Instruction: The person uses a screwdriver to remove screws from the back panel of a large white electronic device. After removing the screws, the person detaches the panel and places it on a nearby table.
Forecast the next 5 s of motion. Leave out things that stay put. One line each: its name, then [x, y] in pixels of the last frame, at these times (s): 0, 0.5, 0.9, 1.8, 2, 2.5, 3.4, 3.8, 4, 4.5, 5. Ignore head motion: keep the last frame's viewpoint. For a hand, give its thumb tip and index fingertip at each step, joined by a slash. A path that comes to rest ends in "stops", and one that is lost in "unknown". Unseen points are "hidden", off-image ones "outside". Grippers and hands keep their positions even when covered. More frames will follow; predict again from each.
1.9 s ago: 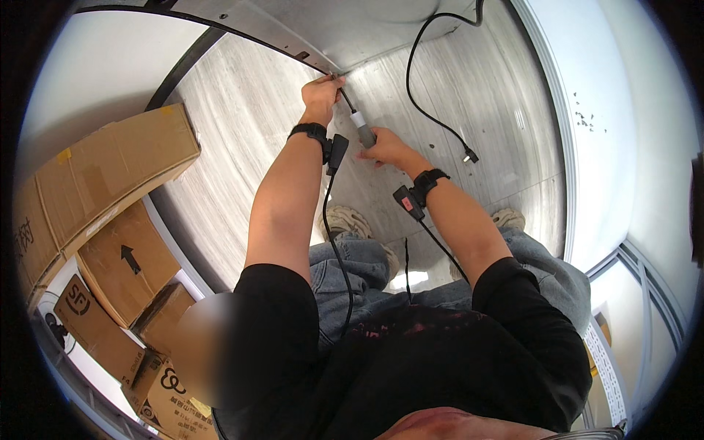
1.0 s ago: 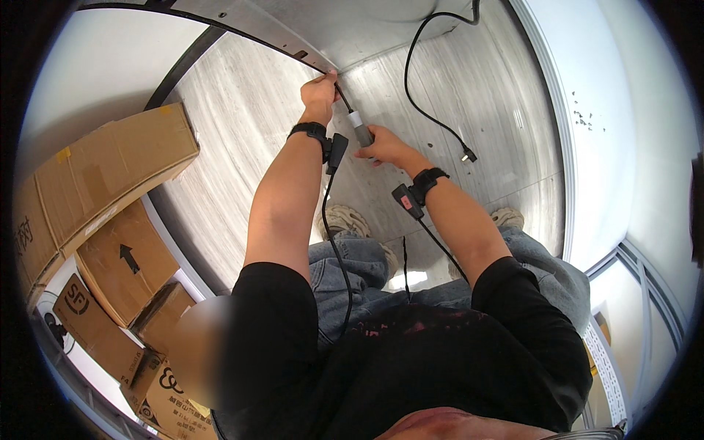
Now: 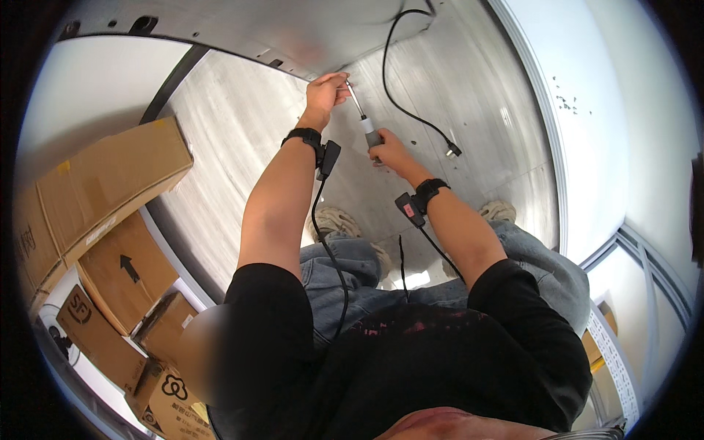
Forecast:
gray and white screwdriver: [366, 124] [455, 120] [483, 127] [467, 115] [448, 105] [440, 78] [440, 73] stops
small metal screw: [348, 80] [471, 68] [545, 83] hidden hidden hidden hidden hidden hidden hidden hidden
left hand: [343, 76]/[348, 76] [469, 59]/[470, 61] [544, 86]/[542, 81] [482, 64]/[479, 54] [444, 54]/[443, 52] [417, 40]/[417, 37] [421, 37]/[416, 33] stops
right hand: [371, 152]/[373, 140] [447, 143]/[450, 133] [473, 145]/[472, 137] [458, 134]/[459, 128] [445, 127]/[446, 120] [450, 97]/[447, 91] [456, 90]/[447, 88] [445, 93]/[445, 86] [440, 95]/[449, 83] [439, 94]/[445, 85] [438, 91]/[441, 85]

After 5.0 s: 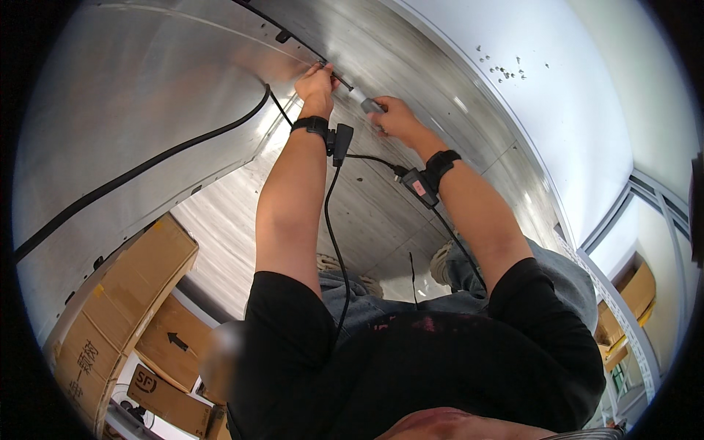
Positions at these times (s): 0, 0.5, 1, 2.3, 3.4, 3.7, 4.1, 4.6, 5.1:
gray and white screwdriver: [359, 96] [360, 95] [358, 97] [358, 96] [408, 100] [401, 81] [410, 88] [393, 70] [346, 124]
small metal screw: [321, 64] [322, 64] [321, 65] [321, 65] [412, 37] [472, 48] [474, 47] hidden hidden
left hand: [331, 65]/[323, 64] [332, 64]/[324, 64] [331, 66]/[321, 65] [329, 66]/[324, 64] [403, 40]/[402, 36] [465, 53]/[463, 46] [469, 56]/[468, 46] [451, 63]/[452, 51] [316, 114]/[312, 110]
right hand: [365, 117]/[370, 104] [369, 110]/[373, 99] [368, 112]/[372, 102] [366, 116]/[372, 102] [413, 117]/[413, 107] [417, 116]/[416, 106] [422, 110]/[420, 103] [413, 113]/[411, 104] [360, 138]/[358, 131]

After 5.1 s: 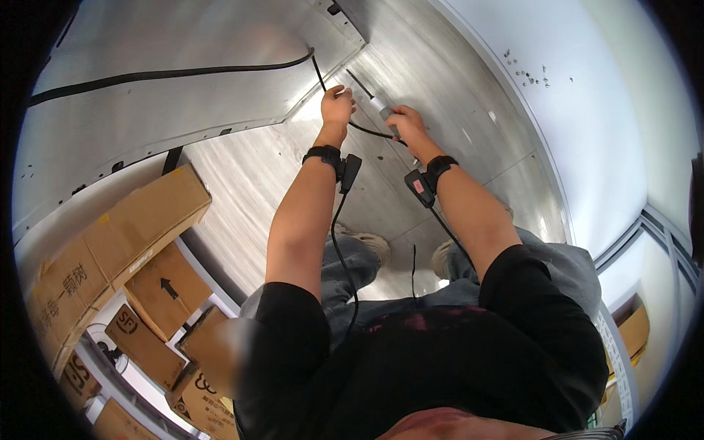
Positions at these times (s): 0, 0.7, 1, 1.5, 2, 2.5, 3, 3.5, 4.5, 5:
left hand: [352, 90]/[348, 87] [354, 72]/[355, 71] [352, 73]/[350, 70] [351, 72]/[348, 71] [363, 78]/[360, 81] [367, 76]/[366, 81] [378, 87]/[374, 83] stops

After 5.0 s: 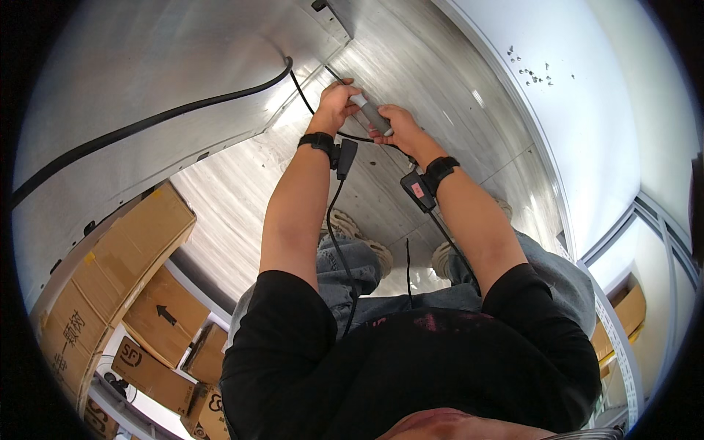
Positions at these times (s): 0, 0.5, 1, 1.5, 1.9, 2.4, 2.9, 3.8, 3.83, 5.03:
gray and white screwdriver: [360, 101] [360, 101] [358, 101] [360, 102] [360, 100] [364, 100] [433, 100] [434, 116] [428, 117] [319, 139]
small metal screw: [326, 67] [326, 67] [326, 66] [328, 68] [328, 67] [330, 70] [410, 44] hidden hidden hidden
left hand: [361, 86]/[356, 82] [361, 87]/[355, 82] [357, 82]/[354, 84] [332, 74]/[329, 69] [326, 66]/[329, 67] [329, 65]/[332, 69] [414, 34]/[415, 35] [439, 50]/[438, 46] [428, 52]/[427, 49] [296, 113]/[298, 107]
right hand: [373, 114]/[375, 109] [373, 114]/[373, 110] [366, 118]/[370, 108] [368, 124]/[372, 108] [372, 124]/[376, 103] [378, 125]/[382, 105] [432, 125]/[442, 111] [436, 140]/[442, 125] [433, 140]/[437, 125] [330, 154]/[334, 150]

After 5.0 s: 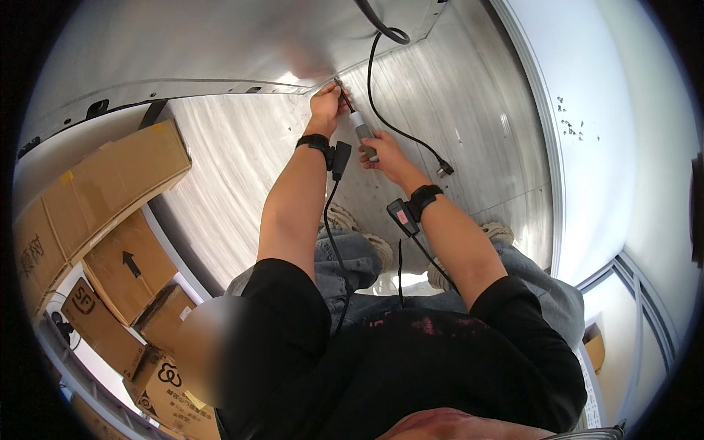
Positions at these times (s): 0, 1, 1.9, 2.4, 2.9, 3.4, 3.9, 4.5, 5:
left hand: [337, 89]/[341, 83] [341, 88]/[340, 80] [349, 94]/[348, 98] [352, 94]/[350, 101] [355, 91]/[356, 99] [350, 94]/[349, 100] [349, 96]/[347, 101] [352, 93]/[349, 97] [350, 94]/[339, 88]
right hand: [365, 139]/[365, 136] [373, 136]/[365, 138] [359, 144]/[371, 133] [358, 154]/[370, 140] [365, 157]/[368, 144] [357, 159]/[361, 140] stops

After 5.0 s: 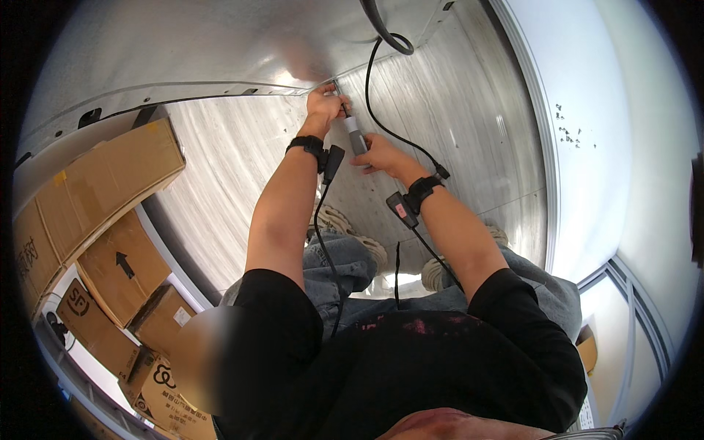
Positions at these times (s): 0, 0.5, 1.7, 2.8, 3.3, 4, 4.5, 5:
gray and white screwdriver: [351, 124] [350, 125] [357, 122] [372, 137] [388, 140] [432, 113] [416, 97] [417, 95]
small metal screw: [333, 81] [334, 81] hidden hidden hidden [377, 87] [390, 92] [393, 93]
left hand: [347, 95]/[335, 89] [344, 91]/[335, 84] [335, 80]/[338, 81] [340, 98]/[340, 103] [349, 102]/[351, 107] [379, 89]/[378, 88] [391, 96]/[388, 90] [394, 97]/[394, 90]
right hand: [351, 159]/[355, 148] [352, 159]/[356, 146] [356, 154]/[374, 136] [377, 159]/[383, 149] [397, 158]/[401, 147] [414, 118]/[417, 120] [395, 95]/[398, 99] [399, 94]/[399, 100]

